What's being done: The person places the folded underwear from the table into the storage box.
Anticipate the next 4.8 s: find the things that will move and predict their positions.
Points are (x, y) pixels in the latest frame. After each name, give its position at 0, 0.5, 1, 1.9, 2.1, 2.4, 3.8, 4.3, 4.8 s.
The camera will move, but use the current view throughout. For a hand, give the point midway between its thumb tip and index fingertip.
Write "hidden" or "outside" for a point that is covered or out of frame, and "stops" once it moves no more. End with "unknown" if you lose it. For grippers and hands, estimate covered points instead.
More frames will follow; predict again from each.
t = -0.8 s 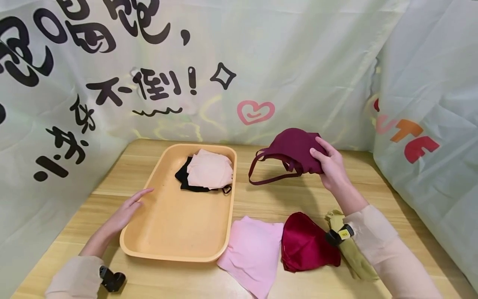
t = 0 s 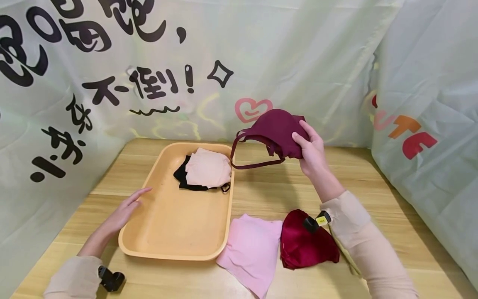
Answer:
purple bra with straps: (277, 131) (265, 129) (255, 130) (233, 129) (227, 129) (219, 134) (207, 158) (207, 160) (206, 162)
right hand: (301, 126) (288, 123) (278, 124) (253, 124) (246, 123) (236, 129) (220, 151) (219, 155) (218, 158)

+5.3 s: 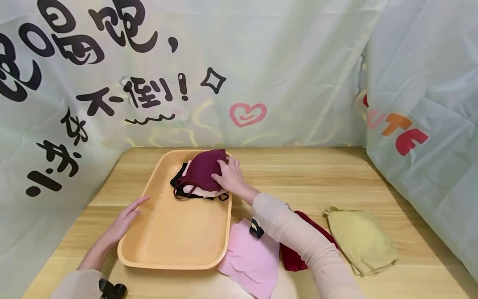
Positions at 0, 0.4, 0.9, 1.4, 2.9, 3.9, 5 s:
right hand: (218, 167) (222, 169) (227, 173) (228, 181) (248, 204) (254, 229) (253, 229)

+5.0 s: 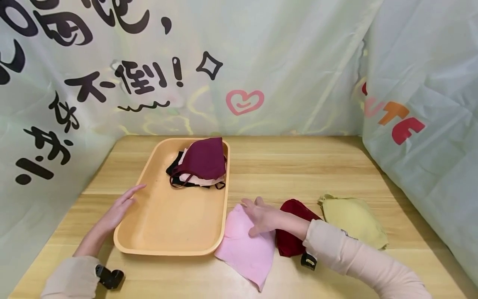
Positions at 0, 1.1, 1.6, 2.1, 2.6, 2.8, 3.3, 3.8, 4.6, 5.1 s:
pink folded bra: (247, 241) (252, 236) (255, 225) (255, 212) (238, 201) (226, 196) (200, 190) (195, 197) (196, 211) (193, 215)
right hand: (249, 218) (252, 211) (255, 202) (255, 188) (243, 174) (233, 170) (210, 166) (201, 176) (195, 191) (194, 198)

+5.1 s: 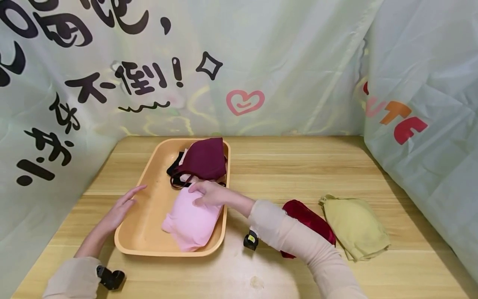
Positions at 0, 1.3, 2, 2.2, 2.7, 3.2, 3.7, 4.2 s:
right hand: (194, 199) (206, 192) (226, 193) (233, 192) (251, 193) (270, 192) (284, 194) (298, 195)

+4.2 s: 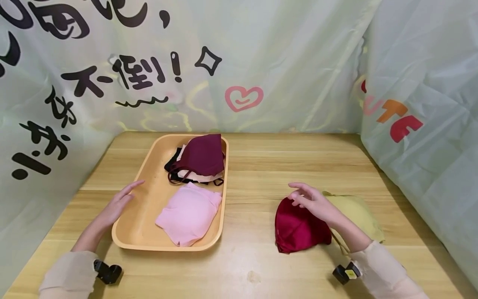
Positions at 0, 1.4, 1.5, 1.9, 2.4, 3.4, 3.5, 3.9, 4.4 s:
red satin folded bra: (300, 227) (300, 227) (299, 227) (299, 227) (297, 227) (292, 212) (291, 211) (286, 204) (275, 194)
right hand: (295, 191) (309, 215) (308, 216) (307, 216) (305, 214) (299, 201) (298, 200) (292, 193) (285, 184)

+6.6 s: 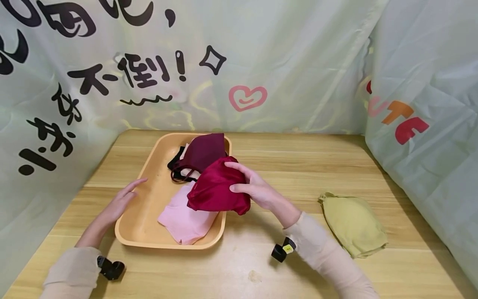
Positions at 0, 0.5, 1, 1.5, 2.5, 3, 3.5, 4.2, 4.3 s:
red satin folded bra: (220, 186) (203, 190) (195, 194) (189, 201) (189, 207) stops
right hand: (230, 176) (211, 179) (200, 182) (190, 191) (197, 198) (199, 195) (206, 191) (238, 189) (243, 189)

